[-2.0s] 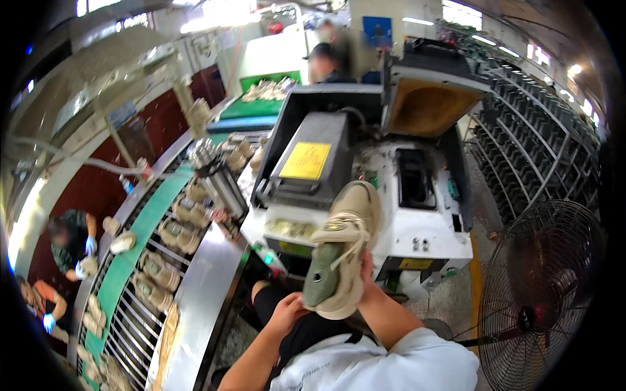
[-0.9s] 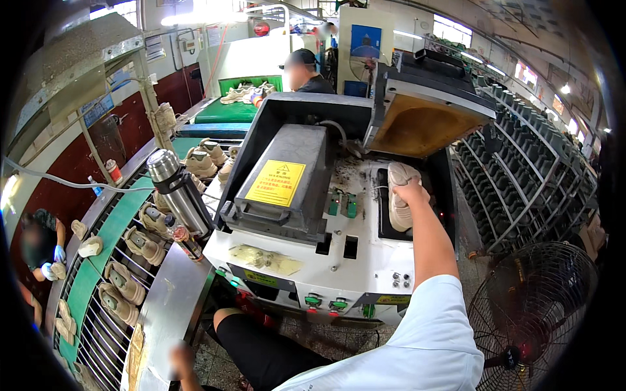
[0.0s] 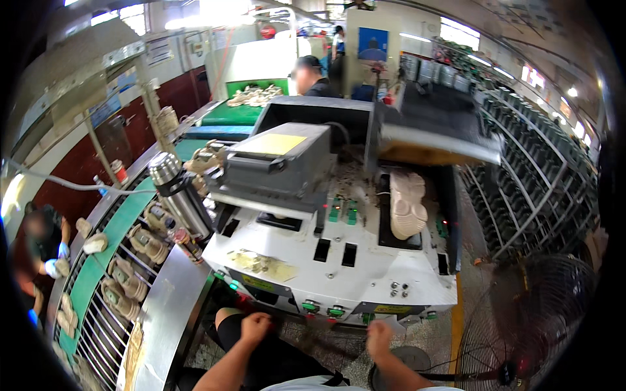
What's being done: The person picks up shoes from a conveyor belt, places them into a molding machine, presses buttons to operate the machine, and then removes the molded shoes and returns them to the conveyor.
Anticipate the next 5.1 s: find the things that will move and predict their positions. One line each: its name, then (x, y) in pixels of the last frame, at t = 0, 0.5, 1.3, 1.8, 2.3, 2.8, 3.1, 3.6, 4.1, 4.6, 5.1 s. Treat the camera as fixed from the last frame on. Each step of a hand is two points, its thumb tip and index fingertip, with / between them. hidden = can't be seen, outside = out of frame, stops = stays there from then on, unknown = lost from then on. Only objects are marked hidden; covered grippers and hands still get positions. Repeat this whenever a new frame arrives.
beige sneaker with green last: hidden (288, 186) (288, 186) (306, 180) (316, 203) (151, 308) (134, 351) (114, 317) (117, 306) stops
beige sneaker with green last: (95, 243) (95, 243) (95, 243) (95, 243) (95, 243) (95, 243) (95, 243) (95, 243) (95, 243) (95, 243) (99, 298)
left hand: (265, 318)/(269, 319) (171, 338)/(175, 340) (167, 334)/(173, 338) (179, 331)/(187, 334) (185, 331)/(189, 331) (137, 341)/(140, 328) (146, 363)/(132, 362) (117, 319)/(107, 321) (106, 322)/(99, 318) (100, 315)/(82, 297) (101, 312)/(85, 299)
right hand: (371, 324)/(369, 329) (293, 290)/(300, 295) (286, 261)/(294, 234) (293, 178)/(316, 165) (296, 227)/(315, 214) (164, 330)/(169, 322) (177, 347)/(175, 341) (233, 328)/(231, 329) (148, 335)/(144, 330) (148, 345)/(147, 342) (149, 342)/(150, 339)

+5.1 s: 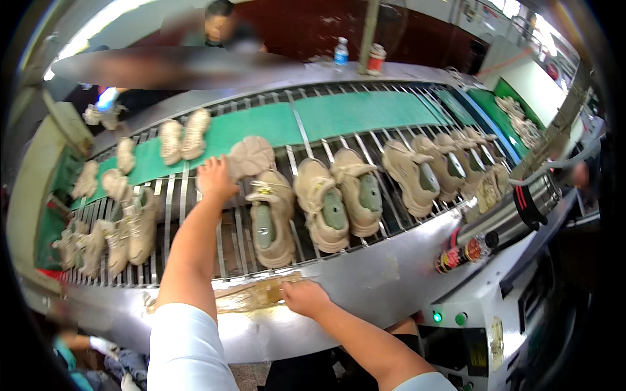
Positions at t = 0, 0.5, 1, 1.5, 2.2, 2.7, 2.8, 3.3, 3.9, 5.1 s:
beige sneaker with green last: (240, 160) (181, 286) (390, 354) (500, 361) (540, 289) (545, 291) (544, 289) (544, 289) hidden hidden
left hand: (233, 188)/(222, 156) (164, 314)/(170, 291) (337, 370)/(391, 368) (349, 333)/(346, 332) (291, 297)/(285, 302) (292, 290)/(286, 294) (284, 287)/(283, 291) (446, 308)/(441, 305) (331, 307)/(332, 307) (193, 343)/(180, 324)
right hand: (285, 292)/(290, 291) (289, 287)/(294, 284) (422, 383)/(401, 360) (509, 369)/(508, 349) (546, 281)/(557, 281) (538, 298)/(545, 299) (530, 321)/(537, 317) unknown

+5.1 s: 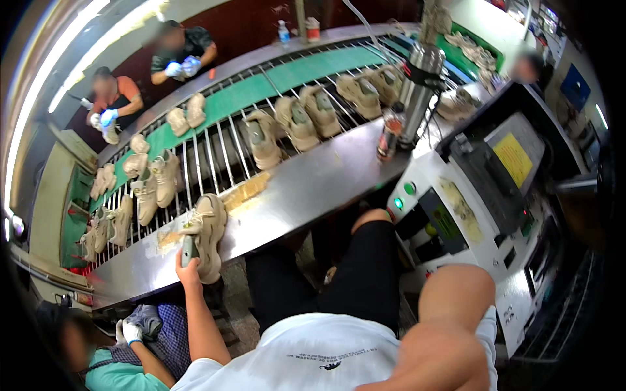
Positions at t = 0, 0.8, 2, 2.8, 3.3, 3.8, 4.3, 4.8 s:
beige sneaker with green last: (204, 238) (224, 198) (239, 145) (262, 134) stops
left hand: (195, 261)/(185, 249) (236, 221)/(215, 207) (254, 173)/(236, 170) (272, 186)/(268, 178) stops
right hand: outside (362, 215)/(364, 200) (356, 214)/(369, 209) (360, 218)/(374, 212) stops

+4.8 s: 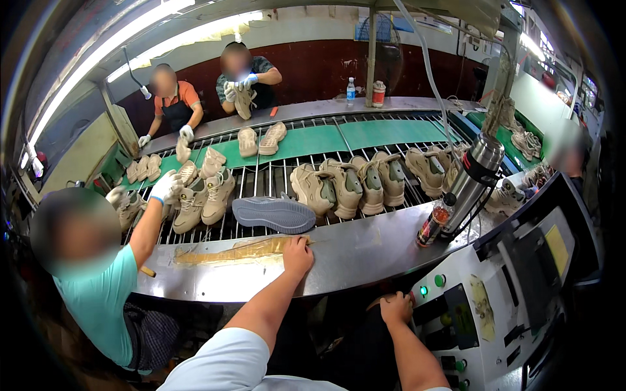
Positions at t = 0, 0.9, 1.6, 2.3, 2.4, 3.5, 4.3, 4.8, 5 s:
gray sneaker: (274, 214) (271, 218) (358, 322) (387, 359) (386, 359) hidden hidden hidden hidden
left hand: (307, 248)/(306, 240) (263, 201)/(251, 215) (347, 330)/(362, 304) (358, 333)/(353, 323) (358, 333)/(353, 323) (321, 272)/(322, 274) (332, 279)/(332, 282) (431, 374)/(430, 372) outside
right hand: (385, 301)/(399, 295) (380, 299)/(392, 298) (381, 333)/(401, 301) (394, 382)/(414, 344) (394, 382)/(412, 343) unknown

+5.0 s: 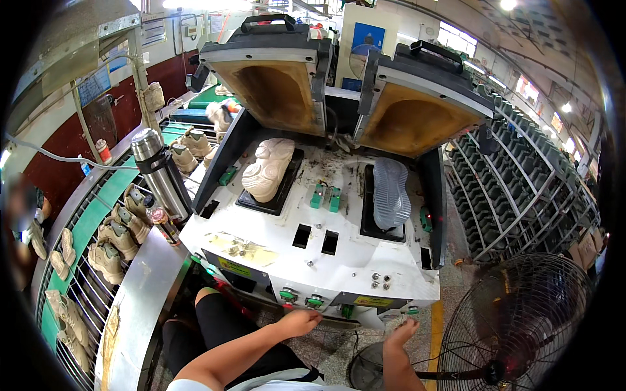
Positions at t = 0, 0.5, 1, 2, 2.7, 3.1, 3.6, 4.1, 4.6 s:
beige sneaker with green last: (267, 169) (267, 169) (278, 167) (141, 289) (109, 317) (99, 301) (92, 284) (96, 280) (96, 280)
beige sneaker with green last: (50, 299) (50, 299) (50, 299) (50, 299) (50, 299) (50, 299) (50, 299) (55, 288) (57, 291)
left hand: (316, 319)/(318, 316) (243, 296)/(246, 296) (134, 348)/(138, 348) (138, 328)/(136, 312) (124, 322)/(106, 326) (106, 300)/(94, 305) (104, 290)/(91, 295) (65, 289)/(57, 291) (62, 296)/(55, 291)
right hand: (413, 316)/(409, 321) (292, 323)/(296, 319) (266, 162)/(285, 145) (162, 316)/(159, 298) (269, 303)/(267, 301) (213, 324)/(212, 322) (141, 296)/(141, 294) (142, 301)/(142, 298) (137, 302)/(139, 301)

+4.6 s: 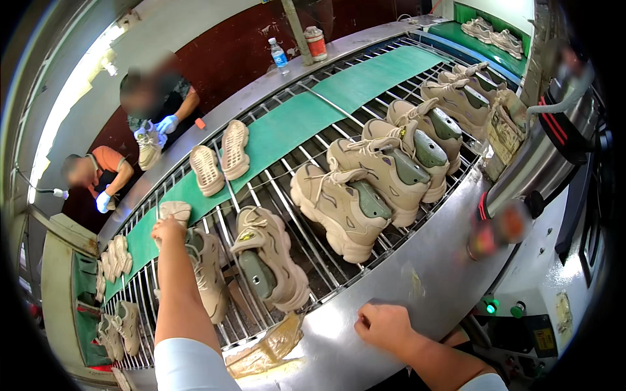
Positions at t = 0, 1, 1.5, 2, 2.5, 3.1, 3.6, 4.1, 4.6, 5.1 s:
left hand: (182, 229)/(170, 217) outside (474, 363)/(476, 368) (455, 339)/(458, 341) (462, 340)/(467, 342) (465, 335)/(465, 313) (455, 334)/(458, 330) (474, 329)/(474, 327) (464, 383)/(467, 375) outside

